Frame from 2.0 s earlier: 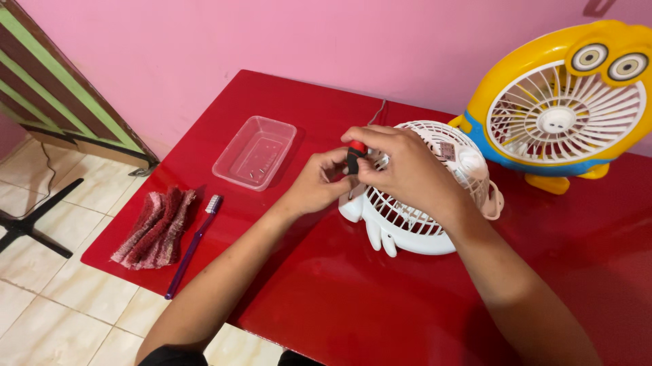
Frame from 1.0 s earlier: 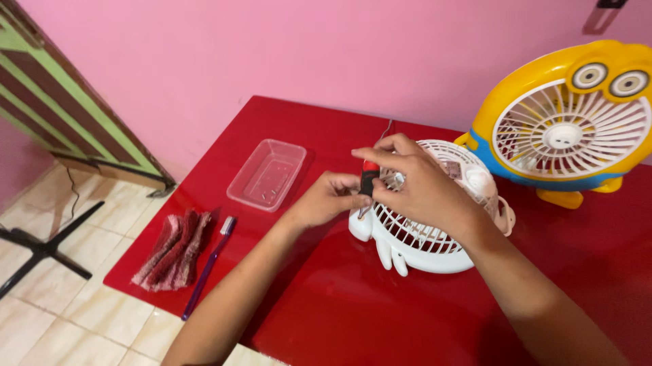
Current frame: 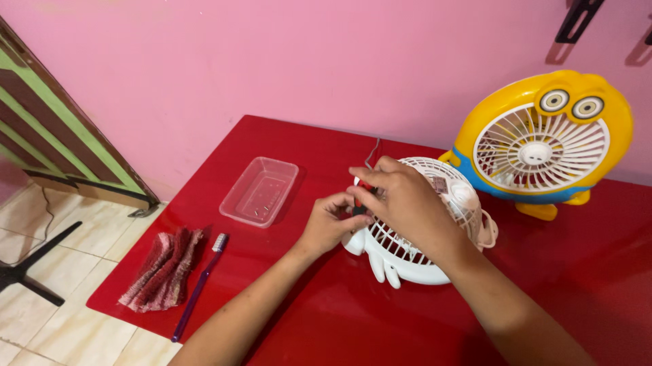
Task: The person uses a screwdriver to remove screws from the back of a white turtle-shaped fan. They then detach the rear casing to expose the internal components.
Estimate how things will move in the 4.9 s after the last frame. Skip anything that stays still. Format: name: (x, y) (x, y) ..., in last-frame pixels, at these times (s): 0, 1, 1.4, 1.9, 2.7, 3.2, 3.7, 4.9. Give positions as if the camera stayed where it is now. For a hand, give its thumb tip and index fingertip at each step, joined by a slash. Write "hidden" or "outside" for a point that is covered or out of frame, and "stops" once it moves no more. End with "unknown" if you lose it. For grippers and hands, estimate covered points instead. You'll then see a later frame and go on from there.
left hand: (367, 219)/(360, 214) (367, 217)/(353, 204) (364, 218)/(365, 198) (362, 217)/(364, 204) (361, 215)/(365, 204) (370, 219)/(351, 203) (354, 216)/(363, 198) (368, 223)/(350, 209)

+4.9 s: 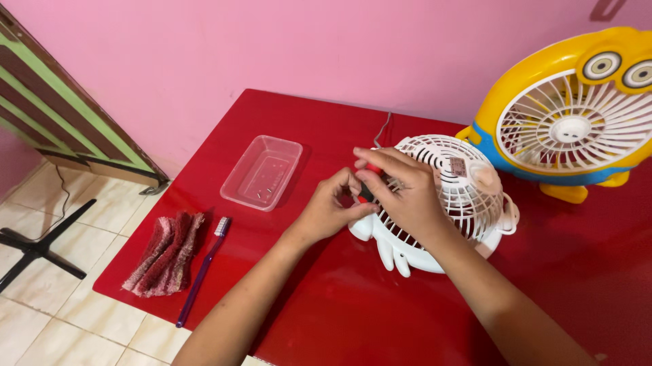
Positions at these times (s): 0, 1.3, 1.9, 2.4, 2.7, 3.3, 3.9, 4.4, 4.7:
red and black screwdriver: (367, 193) (417, 166) (469, 190) (464, 178) (471, 157) (454, 141) (594, 137) (493, 161) (466, 170)
white turtle-shaped fan: (434, 203) (434, 203) (432, 202) (423, 203) (419, 198) (401, 200) (418, 195) (411, 199) (411, 199)
left hand: (374, 207)/(355, 192) (353, 147)/(355, 129) (380, 159)/(389, 147) (358, 173)/(346, 138) (352, 189)/(350, 173) (341, 235)/(337, 191) (359, 186)/(370, 164) (421, 162)/(431, 151) (384, 167)/(418, 148)
right hand: (361, 171)/(355, 145) (427, 152)/(435, 109) (484, 162)/(481, 133) (479, 152)/(475, 125) (488, 128)/(485, 102) (469, 112)/(465, 91) (651, 101)/(641, 63) (501, 130)/(493, 98) (472, 149)/(468, 109)

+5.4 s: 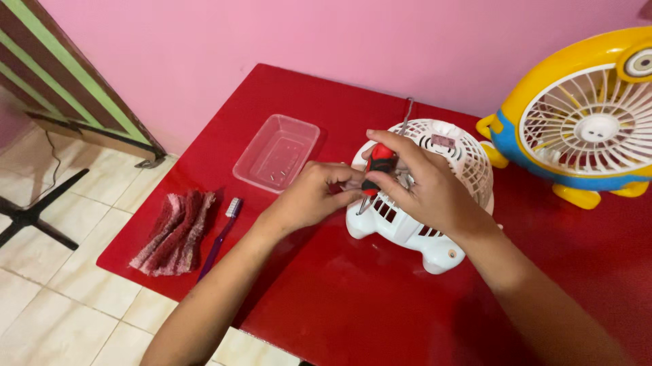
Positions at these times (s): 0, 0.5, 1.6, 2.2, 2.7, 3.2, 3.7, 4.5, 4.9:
left hand: (363, 195)/(359, 187) (360, 199)/(370, 185) (371, 196)/(370, 182) (371, 202)/(378, 180) (380, 199)/(359, 188) (380, 198)/(360, 186) (365, 193)/(370, 179) (368, 199)/(365, 186) (381, 198)/(366, 181)
right hand: (371, 180)/(371, 135) (364, 180)/(362, 136) (367, 179)/(369, 140) (379, 179)/(364, 148) (370, 166)/(371, 142) (361, 165)/(355, 141) (373, 173)/(360, 143) (374, 185)/(352, 151) (372, 161)/(366, 134)

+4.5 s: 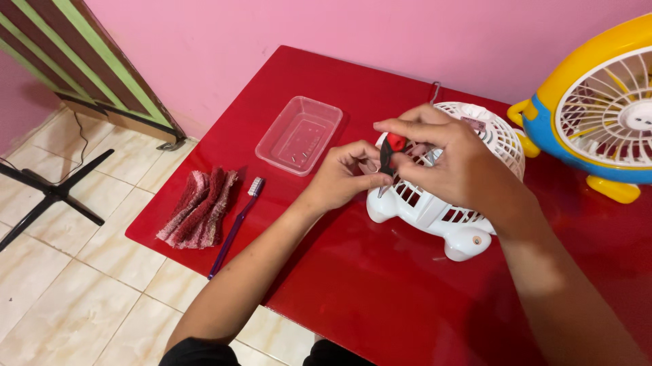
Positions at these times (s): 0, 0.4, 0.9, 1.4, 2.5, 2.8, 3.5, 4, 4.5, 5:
red and black screwdriver: (388, 163) (395, 159) (391, 158) (392, 155) (387, 157) (386, 154) (432, 155) (523, 196) (506, 205) (510, 201)
left hand: (390, 181)/(388, 167) (403, 180)/(389, 162) (402, 176)/(382, 164) (386, 175)/(402, 164) (402, 173)/(381, 152) (388, 173)/(392, 151) (421, 180)/(432, 150) (507, 218)/(528, 196) (489, 224)/(505, 201) (498, 225)/(489, 200)
right hand: (400, 165)/(378, 129) (398, 140)/(393, 112) (390, 141)/(386, 110) (409, 150)/(387, 111) (387, 142)/(387, 107) (395, 156)/(380, 122) (452, 152)/(452, 93) (550, 192)/(550, 139) (527, 208)/(525, 169) (509, 217)/(512, 167)

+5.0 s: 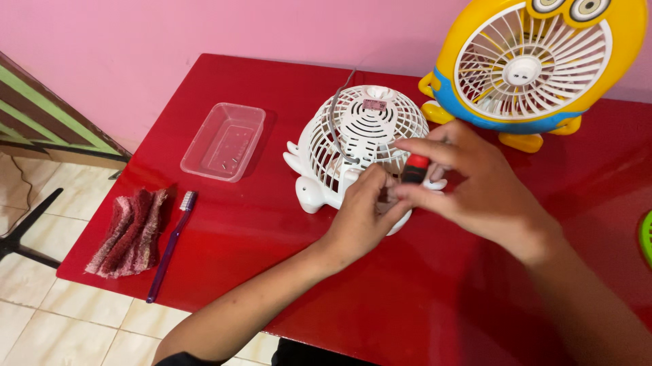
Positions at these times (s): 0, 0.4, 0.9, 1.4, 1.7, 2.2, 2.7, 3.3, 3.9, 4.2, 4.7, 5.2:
red and black screwdriver: (411, 180) (405, 181) (409, 181) (408, 189) (408, 190) (439, 170) (424, 183) (377, 140) (308, 140) (313, 150) stops
left hand: (410, 203)/(398, 182) (410, 200)/(417, 164) (414, 201)/(397, 180) (416, 205)/(402, 178) (337, 198)/(346, 183) (281, 168)/(300, 142) (298, 190)/(293, 161) (303, 184)/(307, 172) (302, 189)/(307, 177) (308, 178)/(313, 159) (307, 163)/(318, 147) (322, 169)/(314, 149)
right hand: (407, 195)/(399, 148) (422, 191)/(399, 151) (424, 179)/(406, 148) (413, 193)/(396, 158) (424, 203)/(393, 160) (453, 162)/(440, 114) (423, 174)/(404, 152) (390, 138)/(383, 91) (301, 147)/(295, 105) (295, 142)/(287, 106) (305, 151)/(285, 124) (300, 142)/(304, 120)

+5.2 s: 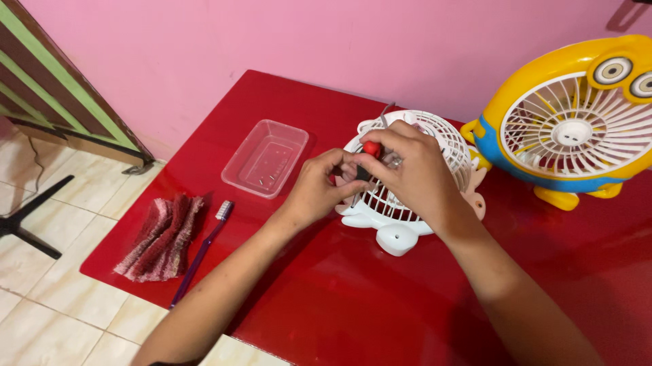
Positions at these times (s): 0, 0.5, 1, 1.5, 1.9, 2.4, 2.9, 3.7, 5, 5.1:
red and black screwdriver: (364, 173) (357, 174) (347, 177) (353, 178) (348, 176) (354, 175) (348, 169) (357, 172) (355, 166) (354, 166)
left hand: (367, 188)/(361, 168) (356, 191)/(362, 174) (360, 194)/(348, 173) (360, 193)/(353, 179) (362, 193)/(357, 165) (362, 191)/(352, 177) (353, 181)/(359, 171) (356, 191)/(359, 182) (335, 179)/(346, 150) (332, 175)/(341, 143)
right hand: (358, 160)/(364, 140) (362, 176)/(344, 147) (340, 166)/(333, 139) (352, 173)/(338, 144) (347, 160)/(339, 142) (341, 163)/(347, 144) (352, 163)/(343, 141) (358, 168)/(348, 145) (352, 173)/(334, 139) (345, 175)/(330, 138)

